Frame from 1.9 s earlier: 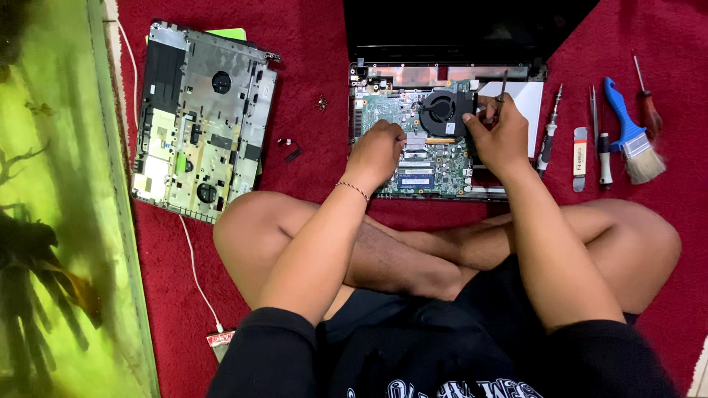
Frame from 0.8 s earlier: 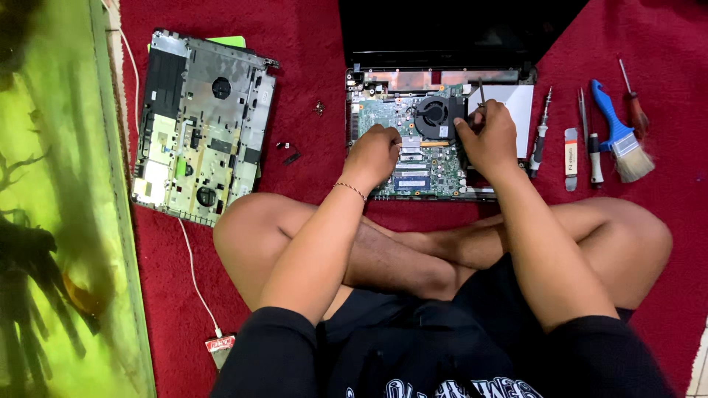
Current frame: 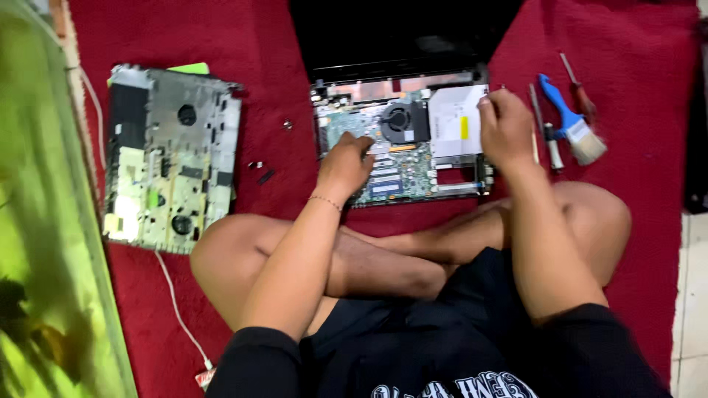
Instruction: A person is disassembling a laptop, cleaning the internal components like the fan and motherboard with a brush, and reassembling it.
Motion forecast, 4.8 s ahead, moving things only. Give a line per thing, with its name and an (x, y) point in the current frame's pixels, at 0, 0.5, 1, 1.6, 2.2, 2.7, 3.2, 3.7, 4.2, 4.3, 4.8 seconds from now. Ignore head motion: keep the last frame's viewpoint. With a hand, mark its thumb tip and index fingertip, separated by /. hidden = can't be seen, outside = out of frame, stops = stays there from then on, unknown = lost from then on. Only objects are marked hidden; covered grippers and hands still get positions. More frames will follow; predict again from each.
gray and black precision screwdriver: (500, 128) (500, 128) (527, 105) (436, 128) (435, 142) (434, 148) (409, 150) (388, 152) (385, 152) (386, 155) (389, 158)
thin orange-handled screwdriver: (494, 94) (530, 110) (495, 135) stops
right hand: (485, 102)/(486, 107) (507, 126)/(515, 130) (533, 116)/(537, 120) (430, 123)/(445, 120) (442, 141)/(455, 133) (432, 149)/(444, 142) (417, 154)/(424, 148) (401, 161)/(411, 150) (403, 155)/(412, 144) (403, 154)/(414, 142) (396, 160)/(415, 144)

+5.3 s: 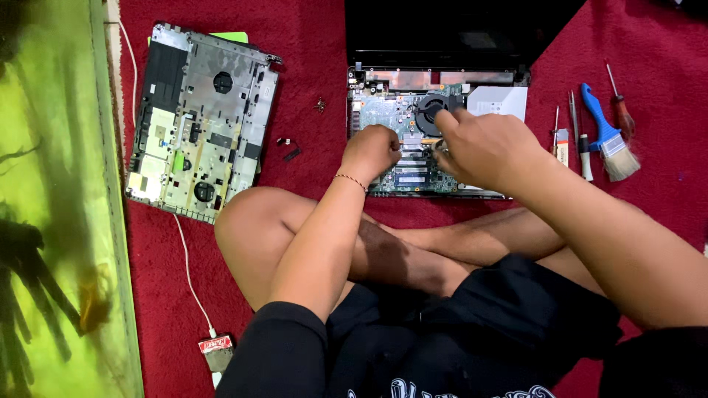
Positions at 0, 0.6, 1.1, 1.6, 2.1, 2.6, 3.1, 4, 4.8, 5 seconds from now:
gray and black precision screwdriver: (438, 148) (438, 147) (440, 144) (440, 142) (432, 141) (433, 141) (430, 141) (443, 121) (417, 116) (415, 119)
left hand: (397, 153)/(395, 155) (398, 152)/(396, 156) (401, 154)/(403, 137) (403, 153)/(405, 138) (401, 144)/(404, 137) (401, 143)/(404, 137) (402, 143)/(405, 136) (399, 141)/(405, 134) (416, 139)/(405, 103) (428, 138)/(413, 70)
right hand: (445, 148)/(458, 136) (441, 143)/(463, 132) (445, 143)/(463, 131) (445, 137)/(469, 130) (447, 141)/(464, 131) (447, 144)/(462, 129) (445, 144)/(460, 131) (445, 127)/(456, 115) (427, 119)/(441, 104) (422, 116)/(434, 95)

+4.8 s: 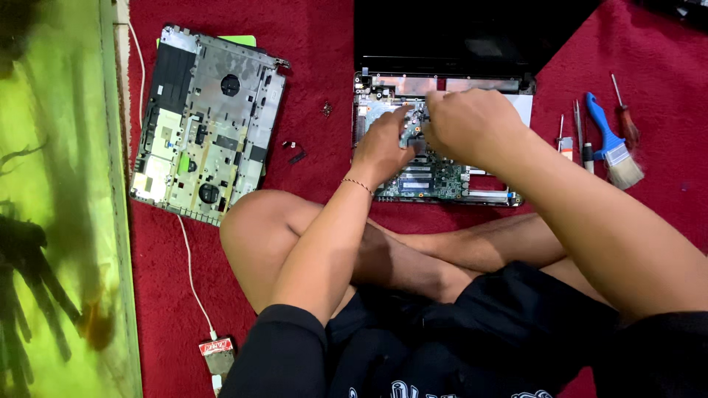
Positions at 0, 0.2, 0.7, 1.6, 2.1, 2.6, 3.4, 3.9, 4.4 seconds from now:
gray and black precision screwdriver: (424, 124) (422, 127) (421, 118) (418, 129) (418, 128) (429, 132) (436, 151) (435, 150) (411, 153)
left hand: (422, 146)/(412, 111) (433, 146)/(420, 78) (433, 131)/(425, 63) (439, 135)/(427, 73) (439, 136)/(422, 72) (396, 156)/(398, 160) stops
right hand: (433, 127)/(447, 112) (428, 124)/(441, 103) (421, 117)/(439, 97) (425, 122)/(444, 102) (437, 121)/(447, 106) (435, 127)/(448, 120) (436, 155)/(447, 147) (434, 154)/(447, 145) (422, 156)/(431, 142)

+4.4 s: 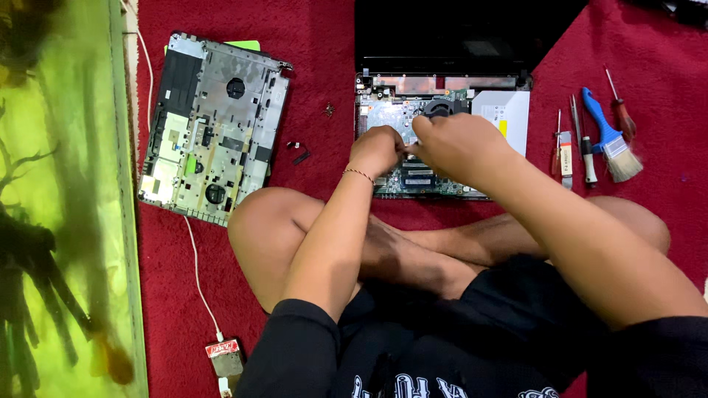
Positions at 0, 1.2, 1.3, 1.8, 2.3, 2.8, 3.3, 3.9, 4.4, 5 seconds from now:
gray and black precision screwdriver: (412, 148) (402, 132) (403, 132) (404, 135) (404, 136) (401, 137) (426, 149) (460, 99) (455, 99) (433, 93)
left hand: (398, 154)/(401, 158) (425, 147)/(424, 96) (421, 147)/(425, 106) (428, 151)/(427, 89) (425, 157)/(428, 121) (387, 151)/(402, 132) (392, 151)/(405, 130) (401, 153)/(423, 124) (401, 154)/(422, 125) (405, 157)/(422, 120)
right hand: (423, 150)/(431, 136) (414, 133)/(423, 118) (409, 134)/(419, 104) (413, 129)/(423, 113) (417, 133)/(427, 117) (410, 142)/(417, 130) (430, 150)/(438, 141) (463, 103)/(471, 92) (458, 101)/(467, 91) (427, 84)/(451, 76)

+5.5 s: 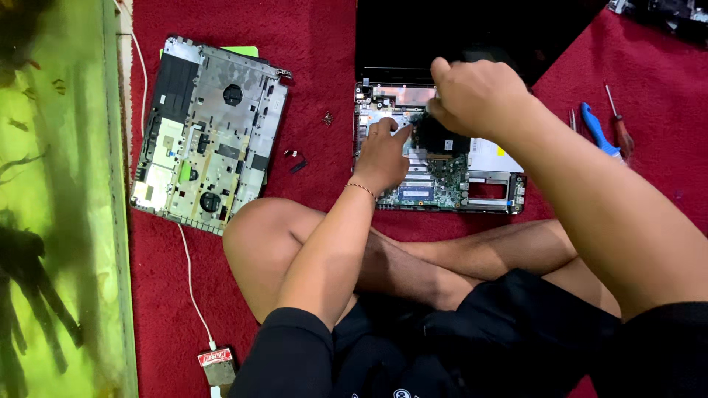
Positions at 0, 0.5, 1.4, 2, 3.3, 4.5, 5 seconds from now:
gray and black precision screwdriver: (430, 107) (430, 106) (439, 99) (435, 101) (458, 100) (540, 137) (540, 137)
right hand: (425, 100)/(450, 87) (426, 94)/(449, 84) (431, 99)/(452, 87) (431, 91)/(453, 78) (451, 100)/(475, 92) (420, 133)/(417, 127) (421, 127)/(421, 122)

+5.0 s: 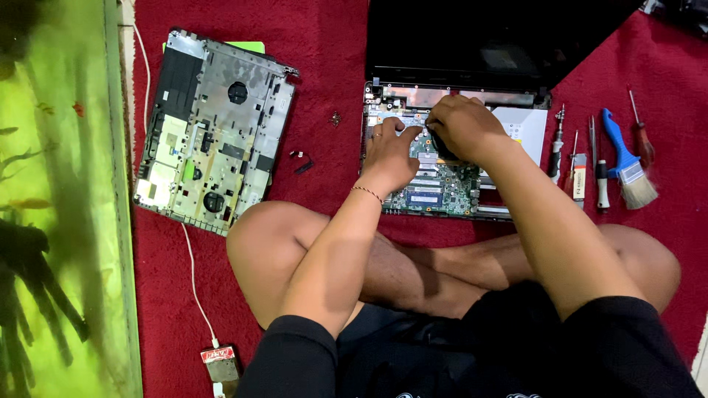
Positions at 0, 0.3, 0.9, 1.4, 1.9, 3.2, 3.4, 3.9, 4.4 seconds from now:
left hand: (414, 161)/(418, 133) (414, 161)/(418, 133) (416, 159)/(415, 134) (416, 160)/(413, 142) (415, 159)/(417, 133) (417, 160)/(415, 140) (417, 160)/(415, 138) (407, 154)/(405, 127) (393, 151)/(382, 126)
right hand: (432, 128)/(433, 123) (430, 128)/(435, 123) (433, 129)/(430, 124) (429, 122)/(427, 120) (436, 125)/(434, 120) (433, 129)/(432, 125) (433, 123)/(433, 123) (433, 145)/(427, 127) (480, 178)/(491, 158)

